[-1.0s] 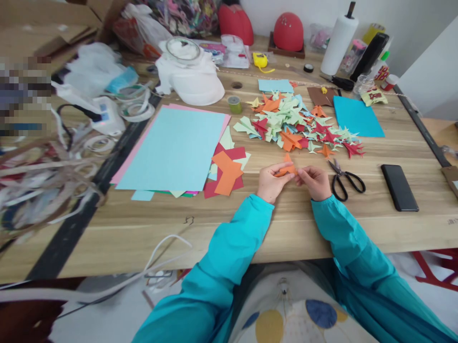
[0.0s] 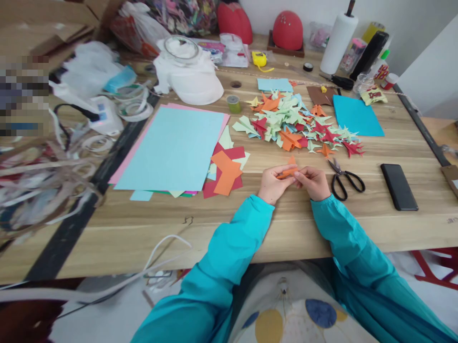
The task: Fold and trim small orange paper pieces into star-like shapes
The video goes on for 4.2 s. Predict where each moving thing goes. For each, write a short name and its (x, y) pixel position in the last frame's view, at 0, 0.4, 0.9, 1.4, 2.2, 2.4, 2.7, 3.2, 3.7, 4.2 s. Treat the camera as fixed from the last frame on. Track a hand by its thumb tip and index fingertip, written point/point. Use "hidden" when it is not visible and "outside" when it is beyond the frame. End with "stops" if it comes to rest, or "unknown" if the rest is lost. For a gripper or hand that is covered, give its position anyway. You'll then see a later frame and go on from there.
small folded orange paper: (291, 170) (291, 167) (292, 168) (291, 170) (290, 168) (294, 163) (295, 165) (288, 158) (291, 165) (293, 168)
left hand: (301, 178)/(297, 166) (296, 172)/(295, 165) (297, 174)/(294, 163) (296, 174)/(294, 162) (295, 172)/(291, 159) (290, 167)/(287, 158) (291, 169)/(289, 162) (286, 171)/(284, 161) (290, 178)/(286, 167) (288, 178)/(286, 166)
right hand: (294, 175)/(296, 180) (295, 171)/(298, 179) (292, 176)/(295, 182) (290, 178)/(295, 182) (300, 168)/(294, 175) (305, 164)/(297, 176) (295, 172)/(295, 177) (290, 165)/(289, 169) (288, 171)/(287, 174) (289, 171)/(290, 179)

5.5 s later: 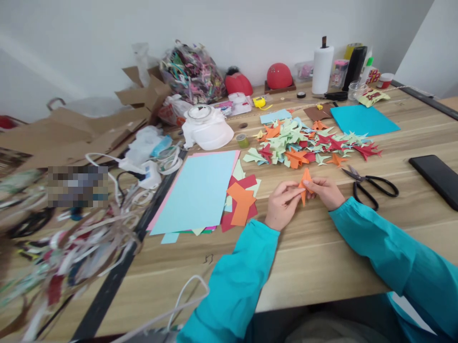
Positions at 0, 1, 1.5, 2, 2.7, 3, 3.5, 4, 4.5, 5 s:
left hand: (301, 195)/(307, 189) (297, 192)/(301, 190) (300, 192)/(291, 189) (300, 190)/(294, 186) (296, 190)/(294, 187) (293, 183)/(295, 188) (299, 188)/(295, 188) (300, 190)/(296, 188) (302, 191)/(297, 189) (304, 193)/(299, 188)
right hand: (302, 182)/(305, 192) (301, 189)/(304, 192) (300, 192)/(302, 197) (299, 191)/(301, 196) (298, 194)/(302, 197) (298, 195)/(302, 197) (298, 196)/(303, 197) (299, 191)/(303, 198) (297, 198)/(303, 200) (299, 190)/(302, 195)

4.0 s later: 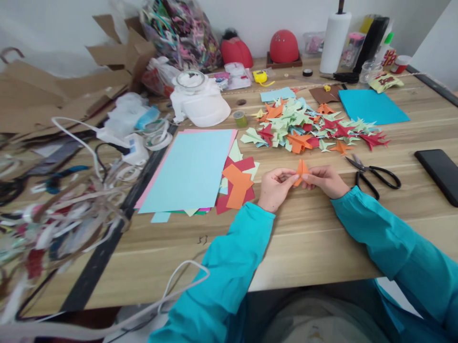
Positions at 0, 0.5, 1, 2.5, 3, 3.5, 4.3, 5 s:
left hand: (302, 176)/(297, 174) (303, 178)/(298, 175) (305, 179)/(300, 174) (307, 185)/(304, 172) (304, 177)/(300, 165) (303, 177)/(302, 167) (304, 180)/(303, 168) (302, 180)/(305, 181)
right hand: (301, 177)/(304, 185) (299, 184)/(304, 187) (302, 176)/(304, 182) (303, 174)/(304, 183) (304, 171)/(303, 173) stops

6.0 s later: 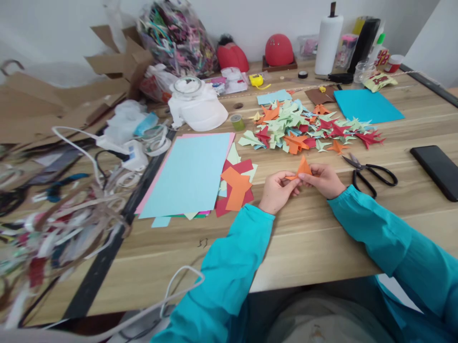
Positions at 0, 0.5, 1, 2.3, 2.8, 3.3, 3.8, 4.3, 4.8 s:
left hand: (303, 180)/(299, 178) (300, 173)/(301, 178) (305, 178)/(303, 182) (302, 176)/(298, 179) (297, 172)/(300, 181) (294, 170)/(295, 179) (294, 170)/(291, 175) (282, 165)/(286, 169) (287, 167)/(287, 169)

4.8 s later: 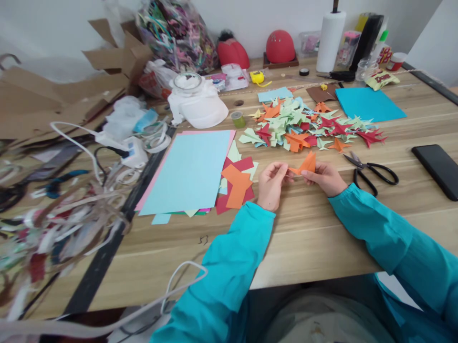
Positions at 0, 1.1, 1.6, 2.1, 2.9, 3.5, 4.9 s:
small folded orange paper: (307, 165) (306, 166) (305, 166) (305, 166) (307, 165) (307, 164) (298, 164)
left hand: (288, 165)/(287, 167) (297, 169)/(294, 172) (282, 161)/(292, 171) (297, 170)/(296, 179) (303, 174)/(300, 178) (301, 173)/(301, 178) (296, 170)/(294, 162)

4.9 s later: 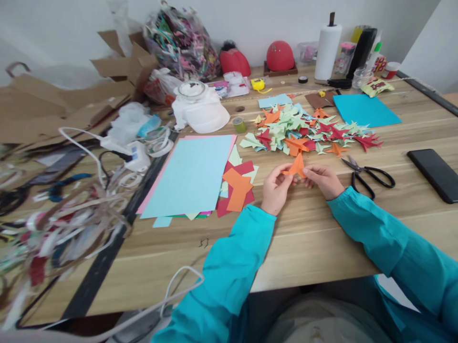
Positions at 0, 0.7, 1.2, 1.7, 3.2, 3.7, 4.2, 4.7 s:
small folded orange paper: (297, 168) (298, 173) (298, 176) (295, 176) (299, 171) (301, 176) stops
black-handled scissors: (365, 173) (365, 173) (365, 173) (365, 173) (361, 173) (366, 194) (340, 243) (330, 239)
left hand: (296, 174)/(293, 166) (298, 176)/(289, 177) (298, 177)/(288, 173) (295, 173)/(283, 167) (304, 174)/(300, 168) (306, 178)/(304, 171) (302, 178)/(300, 173) (306, 180)/(304, 176)
right hand: (302, 170)/(301, 174) (300, 173)/(302, 178) (298, 179)/(305, 184) (294, 187)/(300, 193) (363, 182)/(367, 170) (365, 193)/(367, 181) (346, 232)/(329, 222) (333, 236)/(320, 219)

